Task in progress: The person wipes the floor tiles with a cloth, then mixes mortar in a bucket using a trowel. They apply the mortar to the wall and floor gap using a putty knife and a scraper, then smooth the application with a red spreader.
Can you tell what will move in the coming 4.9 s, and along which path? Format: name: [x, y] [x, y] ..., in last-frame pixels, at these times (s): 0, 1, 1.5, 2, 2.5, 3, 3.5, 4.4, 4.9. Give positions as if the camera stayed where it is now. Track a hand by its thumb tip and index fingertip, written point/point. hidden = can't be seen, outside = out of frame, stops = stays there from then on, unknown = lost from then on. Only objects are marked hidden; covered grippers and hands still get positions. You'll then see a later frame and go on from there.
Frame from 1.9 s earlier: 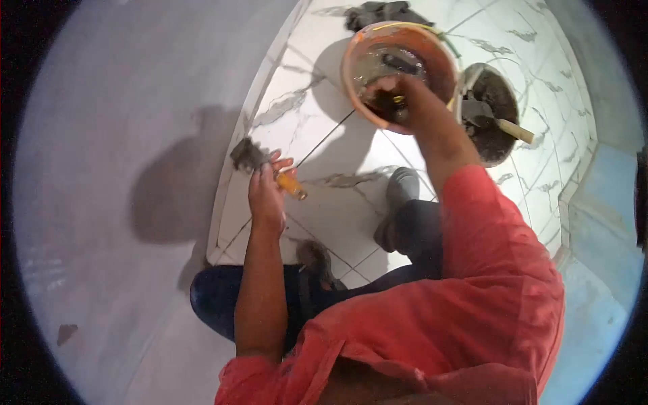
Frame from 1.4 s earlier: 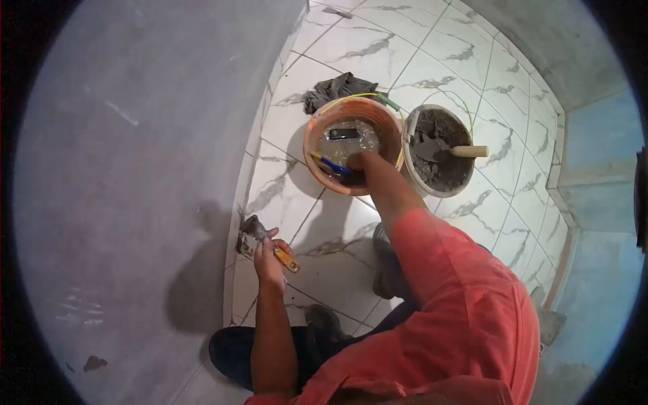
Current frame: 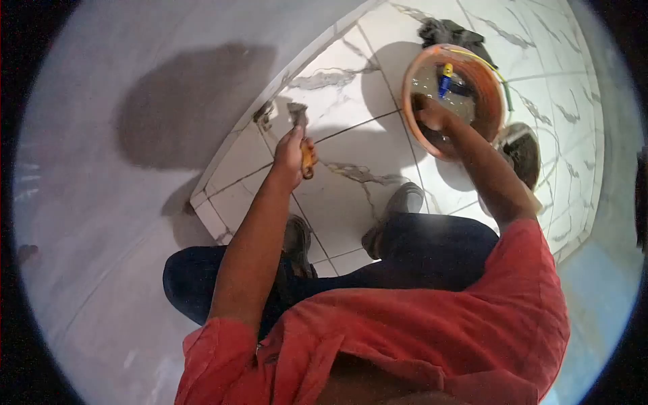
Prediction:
putty knife with orange handle: [303, 140] [296, 139] [293, 136] [291, 125] [290, 123] [270, 125] [271, 113] [269, 123] [276, 112]
red plastic spreader: hidden [459, 86] [437, 72] [279, 114] [277, 104] [280, 97] [285, 99] [280, 104] [280, 102]
left hand: [297, 127]/[308, 124] [289, 130]/[301, 123] [288, 130]/[296, 120] [284, 115]/[293, 117] [282, 113]/[291, 113] [276, 135]/[271, 130] [273, 122]/[272, 112] [274, 132]/[269, 120] [286, 122]/[278, 107]
right hand: [410, 117]/[408, 100] [477, 95]/[477, 89] [453, 74]/[444, 64] [297, 116]/[280, 109] [288, 106]/[276, 99] [288, 108]/[276, 102] [291, 108]/[279, 101] [291, 110]/[275, 103] [288, 106]/[272, 99]

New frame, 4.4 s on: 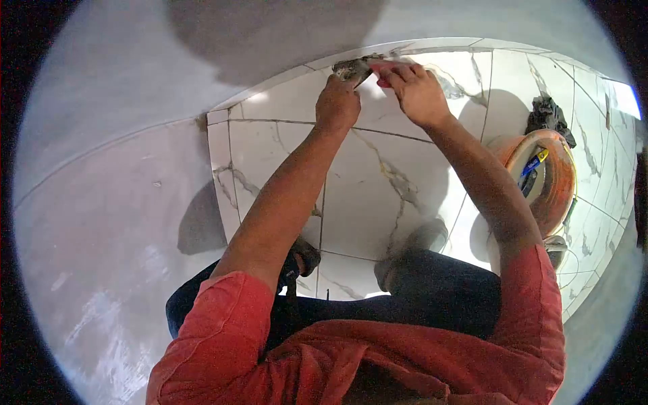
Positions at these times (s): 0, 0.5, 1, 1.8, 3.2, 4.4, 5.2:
putty knife with orange handle: [355, 81] [371, 76] [369, 81] [383, 69] [372, 102] [416, 116] [226, 188]
red plastic spreader: [389, 71] [388, 69] [403, 65] [418, 66] [460, 62] [525, 182] [512, 65]
left hand: [355, 95]/[357, 78] [374, 92]/[377, 72] [371, 95]/[368, 80] [381, 81]/[379, 71] [374, 120]/[370, 103] [410, 135]/[412, 113] [215, 207]/[229, 172]
right hand: [396, 86]/[384, 66] [394, 79]/[381, 60] [402, 79]/[394, 63] [423, 75]/[417, 65] [476, 75]/[469, 58] [538, 184]/[535, 174] [530, 80]/[525, 74]

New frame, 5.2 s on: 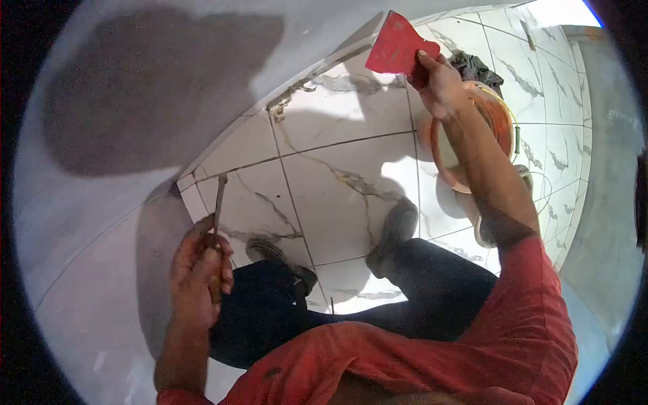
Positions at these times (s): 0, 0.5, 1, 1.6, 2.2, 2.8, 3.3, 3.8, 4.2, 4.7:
putty knife with orange handle: [217, 229] [192, 215] [175, 209] [181, 203] [193, 202] [204, 193] [215, 192] [207, 203] [180, 210] [187, 210]
red plastic spreader: [401, 49] [347, 66] [339, 69] [344, 69] [331, 81] [498, 136] [465, 136] [395, 89] [323, 77] [333, 73]
left hand: [214, 244]/[214, 219] [188, 230]/[187, 203] [169, 223]/[173, 199] [176, 220]/[177, 194] [191, 219]/[191, 190] [203, 216]/[202, 189] [214, 215]/[211, 187] [202, 225]/[200, 190] [176, 233]/[178, 200] [181, 230]/[183, 196]
right hand: [420, 53]/[416, 49] [354, 65]/[362, 64] [350, 66]/[355, 65] [355, 70]/[364, 69] [340, 80]/[343, 80] [505, 135]/[506, 127] [474, 139]/[472, 134] [410, 96]/[409, 89] [331, 77]/[343, 76] [343, 75]/[356, 73]

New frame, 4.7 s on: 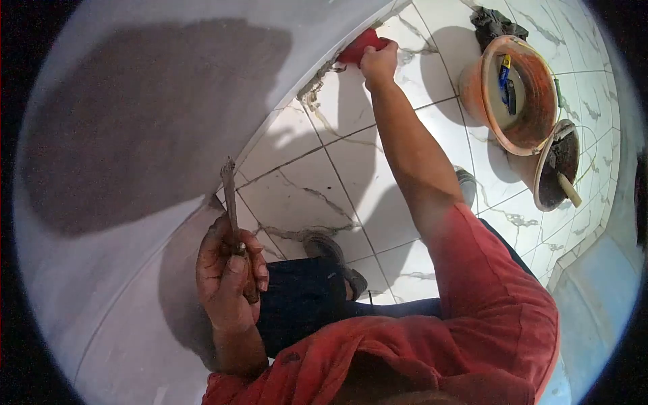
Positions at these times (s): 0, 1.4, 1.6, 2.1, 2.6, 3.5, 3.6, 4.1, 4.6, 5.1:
putty knife with orange handle: [236, 229] [263, 201] [263, 197] [233, 208] [222, 257] [228, 251] [228, 248] [231, 225] [310, 182] [563, 192]
red plastic spreader: [361, 48] [511, 87] [518, 87] [441, 8] [407, 8] [398, 23] [397, 28] [422, 27] [600, 207] [580, 240]
left hand: [234, 255]/[228, 213] [265, 227]/[251, 188] [265, 226]/[251, 187] [240, 237]/[226, 201] [225, 278]/[212, 244] [230, 274]/[217, 240] [232, 272]/[217, 238] [239, 247]/[225, 214] [311, 208]/[301, 172] [556, 202]/[562, 187]
right hand: [373, 48]/[385, 44] [521, 94]/[514, 86] [530, 91]/[524, 84] [456, 12]/[453, 11] [420, 1]/[427, 4] [412, 19]/[424, 19] [407, 24]/[417, 25] [438, 22]/[448, 15] [608, 218]/[608, 208] [579, 254]/[581, 249]

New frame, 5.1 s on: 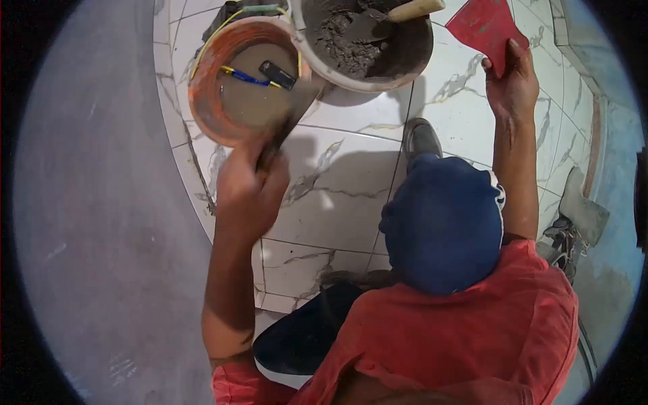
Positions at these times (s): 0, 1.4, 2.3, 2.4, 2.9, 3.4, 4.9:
putty knife with orange handle: [283, 124] [391, 71] [206, 167] [182, 192] [164, 237] [197, 240] [211, 199]
red plastic spreader: [487, 28] [509, 25] [306, 71] [234, 129] [169, 218] [201, 215] [211, 190]
left hand: [277, 160]/[276, 126] [398, 63]/[385, 74] [208, 189]/[222, 165] [192, 211]/[195, 190] [174, 244]/[162, 236] [202, 247]/[194, 240] [217, 205]/[214, 198]
right hand: [511, 44]/[506, 32] [525, 33]/[524, 27] [312, 28]/[297, 18] [225, 107]/[220, 94] [164, 212]/[161, 204] [196, 209]/[192, 203] [213, 192]/[210, 179]

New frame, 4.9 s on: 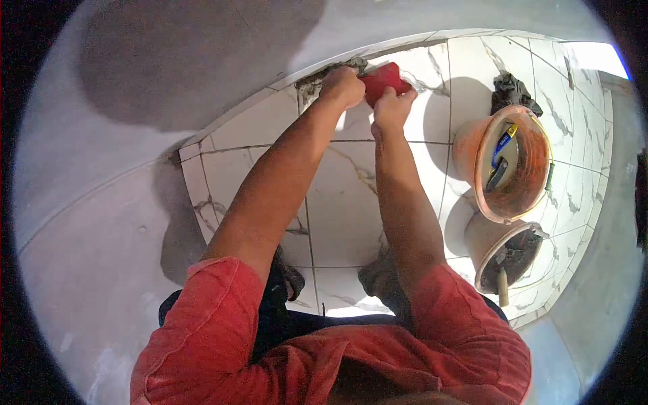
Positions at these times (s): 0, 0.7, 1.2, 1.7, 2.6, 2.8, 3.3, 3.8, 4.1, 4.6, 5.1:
putty knife with orange handle: [358, 71] [352, 79] [338, 92] [324, 107] [390, 116] [392, 108] [533, 261] [512, 259] [503, 258] [491, 256] hidden
red plastic spreader: [385, 82] [378, 67] [388, 65] [385, 66] [543, 301] [511, 274] [545, 303] [522, 342] [511, 342] [513, 339] [515, 337]
left hand: [355, 83]/[355, 73] [353, 89]/[347, 75] [339, 105]/[329, 94] [327, 120]/[317, 108] [386, 133]/[384, 105] [387, 134]/[382, 103] [528, 268]/[537, 254] [509, 255]/[504, 248] [500, 246]/[493, 240] [489, 254]/[487, 249] [493, 255]/[490, 247]
right hand: [387, 87]/[399, 81] [388, 66]/[400, 66] [396, 69]/[411, 68] [393, 72]/[407, 69] [550, 306]/[554, 295] [511, 275]/[514, 270] [551, 310]/[557, 303] [517, 357]/[523, 354] [507, 356]/[512, 353] [509, 353]/[515, 350] [512, 354]/[519, 351]

